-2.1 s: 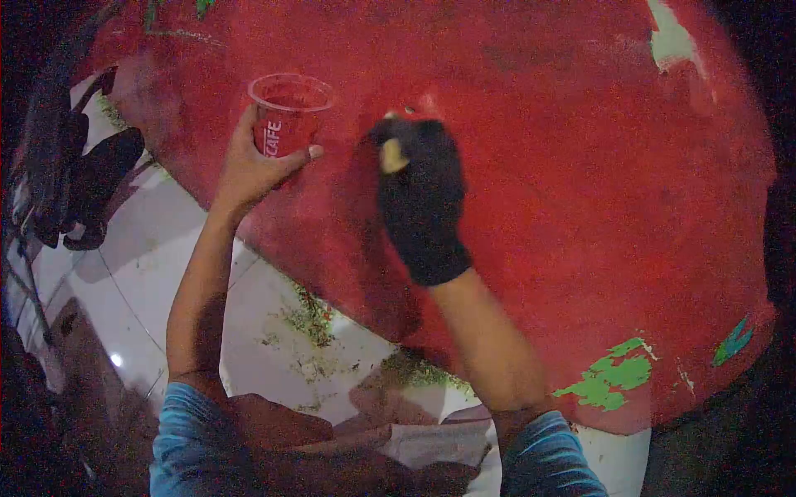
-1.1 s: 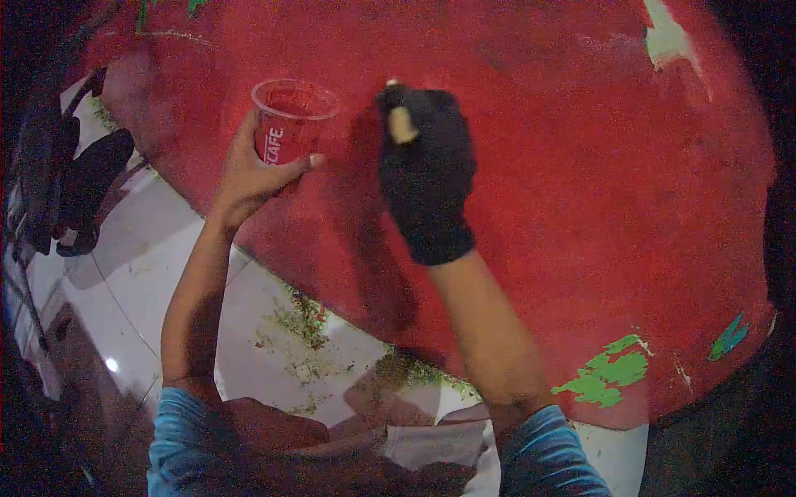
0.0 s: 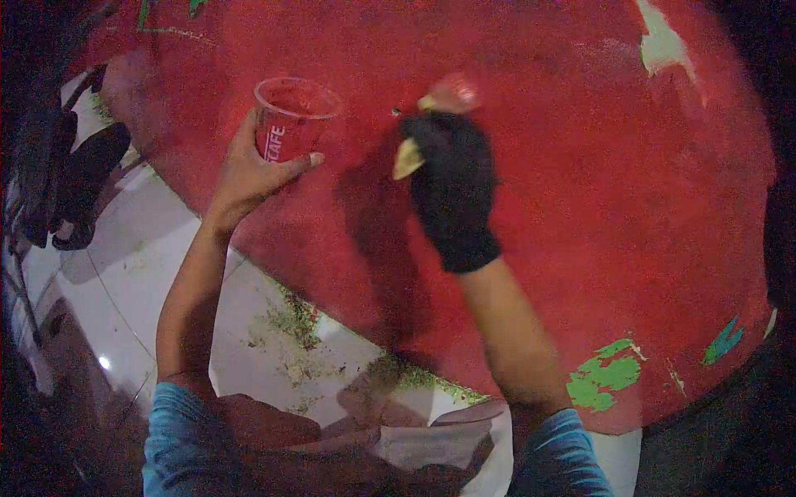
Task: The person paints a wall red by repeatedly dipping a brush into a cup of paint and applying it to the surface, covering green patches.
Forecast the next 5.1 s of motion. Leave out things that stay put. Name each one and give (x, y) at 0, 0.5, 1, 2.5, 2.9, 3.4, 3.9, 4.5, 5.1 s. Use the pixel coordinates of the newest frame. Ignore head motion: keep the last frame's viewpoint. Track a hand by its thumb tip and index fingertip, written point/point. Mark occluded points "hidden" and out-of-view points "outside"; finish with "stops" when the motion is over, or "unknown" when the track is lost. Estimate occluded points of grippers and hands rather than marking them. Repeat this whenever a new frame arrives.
clear plastic cup of red paint: (295, 121) (279, 116) (284, 117) (212, 99) (192, 111) (220, 119) (262, 127) (350, 146) (428, 197)
paintbrush with yellow handle: (428, 114) (386, 136) (397, 162) (278, 187) (256, 161) (333, 221) (353, 254) (406, 246) (524, 237)
left hand: (319, 158)/(283, 103) (306, 152)/(267, 99) (311, 154)/(277, 106) (250, 121)/(213, 89) (230, 112)/(190, 84) (250, 130)/(217, 97) (295, 142)/(256, 99) (367, 204)/(329, 115) (442, 263)/(413, 164)
right hand: (424, 143)/(414, 124) (380, 157)/(371, 157) (381, 196)/(372, 178) (254, 214)/(254, 207) (236, 177)/(241, 163) (325, 222)/(322, 218) (351, 266)/(352, 255) (411, 243)/(407, 245) (571, 240)/(544, 231)

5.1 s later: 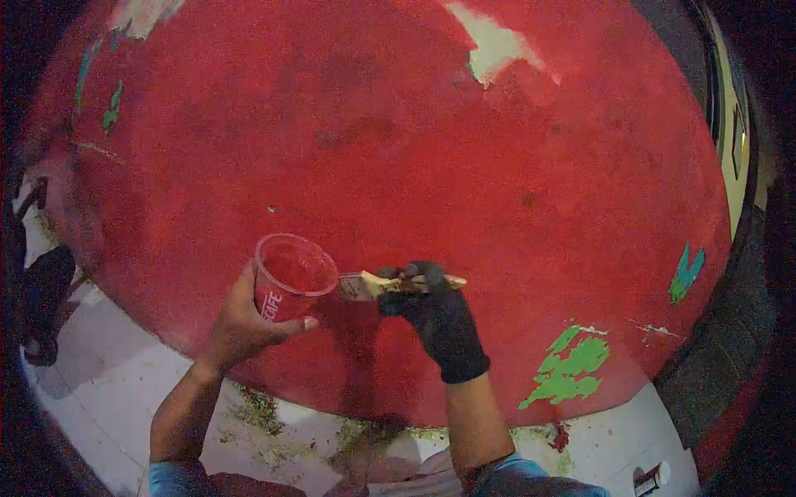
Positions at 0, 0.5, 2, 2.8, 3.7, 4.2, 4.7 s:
clear plastic cup of red paint: (291, 277) (370, 328) (375, 366) (372, 341) (362, 318) (366, 329) (365, 331)
paintbrush with yellow handle: (383, 285) (476, 271) (394, 336) (424, 307) (454, 236) (533, 85) (552, 57)
left hand: (316, 326)/(276, 254) (385, 370)/(354, 308) (382, 406)/(368, 337) (381, 379)/(361, 315) (378, 361)/(347, 306) (377, 371)/(352, 314) (376, 373)/(354, 317)
right hand: (426, 273)/(403, 273) (516, 271)/(510, 257) (395, 319)/(390, 320) (442, 307)/(449, 279) (475, 248)/(468, 241) (555, 96)/(556, 91) (562, 59)/(564, 47)

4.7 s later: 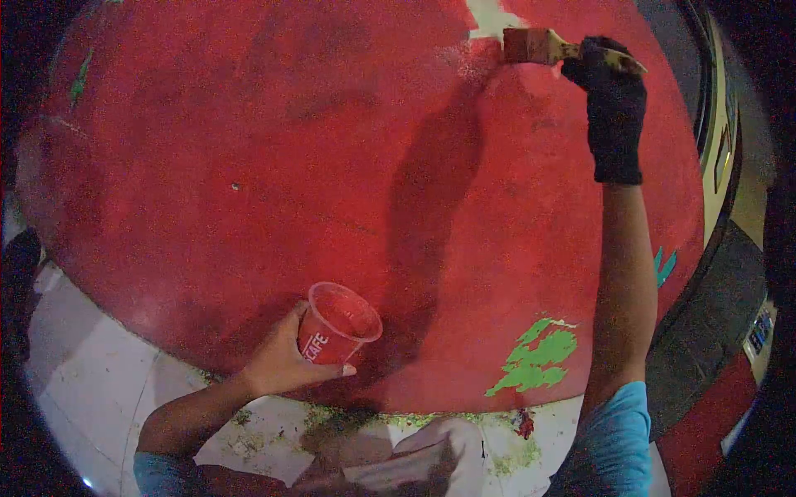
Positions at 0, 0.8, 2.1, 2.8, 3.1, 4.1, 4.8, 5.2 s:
clear plastic cup of red paint: (337, 326) (340, 329) (345, 333) (342, 329) (343, 330) (410, 270) outside hidden
paintbrush with yellow handle: (563, 51) (534, 23) (555, 31) (515, 59) (565, 49) (534, 189) outside hidden
left hand: (350, 373)/(324, 309) (356, 375)/(328, 314) (359, 383)/(332, 317) (354, 376)/(330, 316) (357, 377)/(334, 315) (428, 321)/(399, 252) (623, 22)/outside unknown
right hand: (575, 55)/(577, 44) (551, 31)/(546, 25) (564, 35)/(563, 29) (543, 52)/(536, 46) (570, 56)/(565, 45) (571, 194)/(562, 207) outside unknown

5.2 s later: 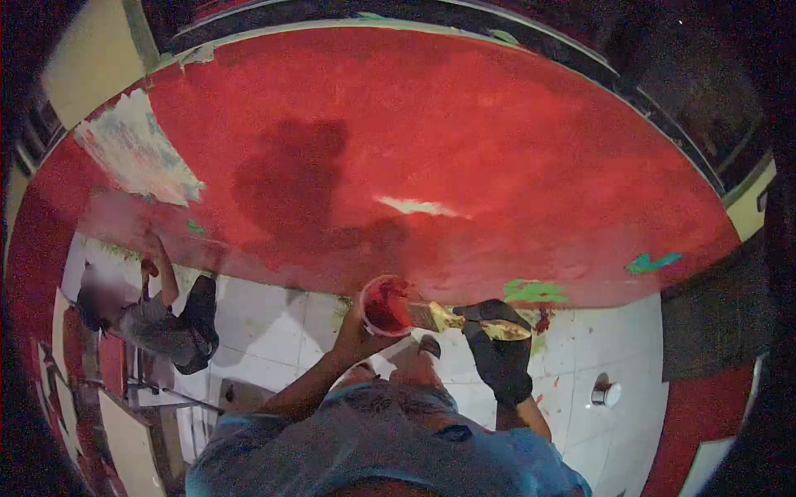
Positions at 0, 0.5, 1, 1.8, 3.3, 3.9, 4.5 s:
clear plastic cup of red paint: (387, 307) (425, 295) (441, 287) (399, 284) (394, 262) (363, 264) (371, 264)
paintbrush with yellow handle: (453, 319) (514, 295) (487, 278) (416, 266) (469, 261) (454, 239) (453, 257)
left hand: (407, 335)/(385, 281) (446, 320)/(416, 266) (455, 307)/(437, 262) (408, 311)/(399, 252) (414, 286)/(392, 234) (382, 287)/(362, 248) (393, 291)/(377, 254)
right hand: (464, 328)/(466, 318) (542, 298)/(548, 294) (500, 278)/(502, 268) (420, 259)/(426, 256) (485, 272)/(485, 267) (460, 262)/(458, 253) (449, 275)/(449, 264)

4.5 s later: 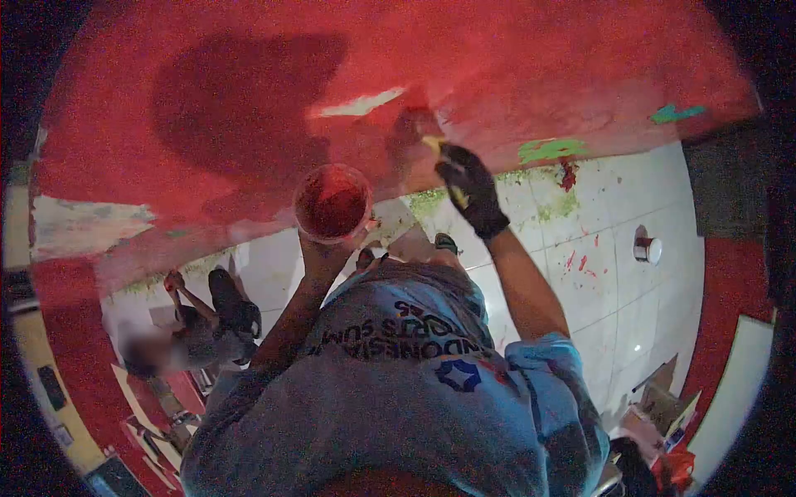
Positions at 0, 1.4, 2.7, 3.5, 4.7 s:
clear plastic cup of red paint: (332, 205) (344, 205) (346, 209) (361, 221) (358, 218)
paintbrush with yellow handle: (438, 150) (437, 131) (406, 184) (357, 218) (400, 192)
left hand: (372, 227)/(335, 190) (385, 230)/(341, 188) (379, 232)/(336, 190) (389, 240)/(355, 190) (379, 233)/(349, 190)
right hand: (440, 176)/(435, 161) (438, 163)/(437, 141) (414, 206)/(409, 193) (361, 220)/(364, 206) (439, 166)/(437, 161)

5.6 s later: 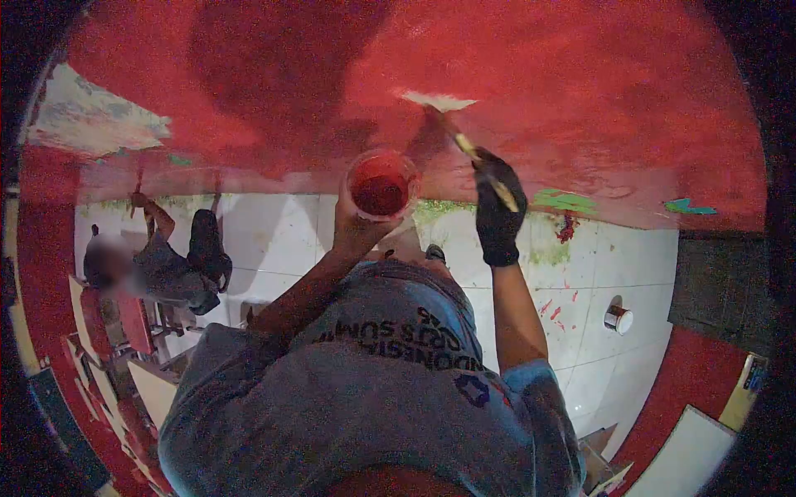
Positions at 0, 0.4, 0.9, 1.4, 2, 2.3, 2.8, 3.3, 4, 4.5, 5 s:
clear plastic cup of red paint: (379, 186) (365, 191) (368, 198) (354, 199) (334, 193) (319, 185) (314, 184) (311, 186) (302, 186) stops
paintbrush with yellow handle: (466, 148) (497, 151) (476, 139) (426, 148) (429, 126) (384, 150) (388, 140) (422, 127) (376, 157) stops
left hand: (409, 214)/(370, 165) (394, 217)/(349, 170) (398, 226)/(356, 175) (387, 226)/(339, 179) (365, 215)/(332, 183) (353, 206)/(319, 176) (349, 206)/(307, 175) (349, 208)/(297, 175) (338, 205)/(293, 176) (333, 203)/(298, 173) (342, 201)/(301, 169)
right hand: (479, 174)/(480, 163) (484, 183)/(501, 162) (459, 175)/(468, 154) (421, 179)/(421, 151) (417, 166)/(433, 136) (379, 183)/(380, 164) (380, 175)/(390, 149) (397, 170)/(412, 141) (372, 181)/(374, 154) (356, 188)/(364, 165) (358, 193)/(365, 170)

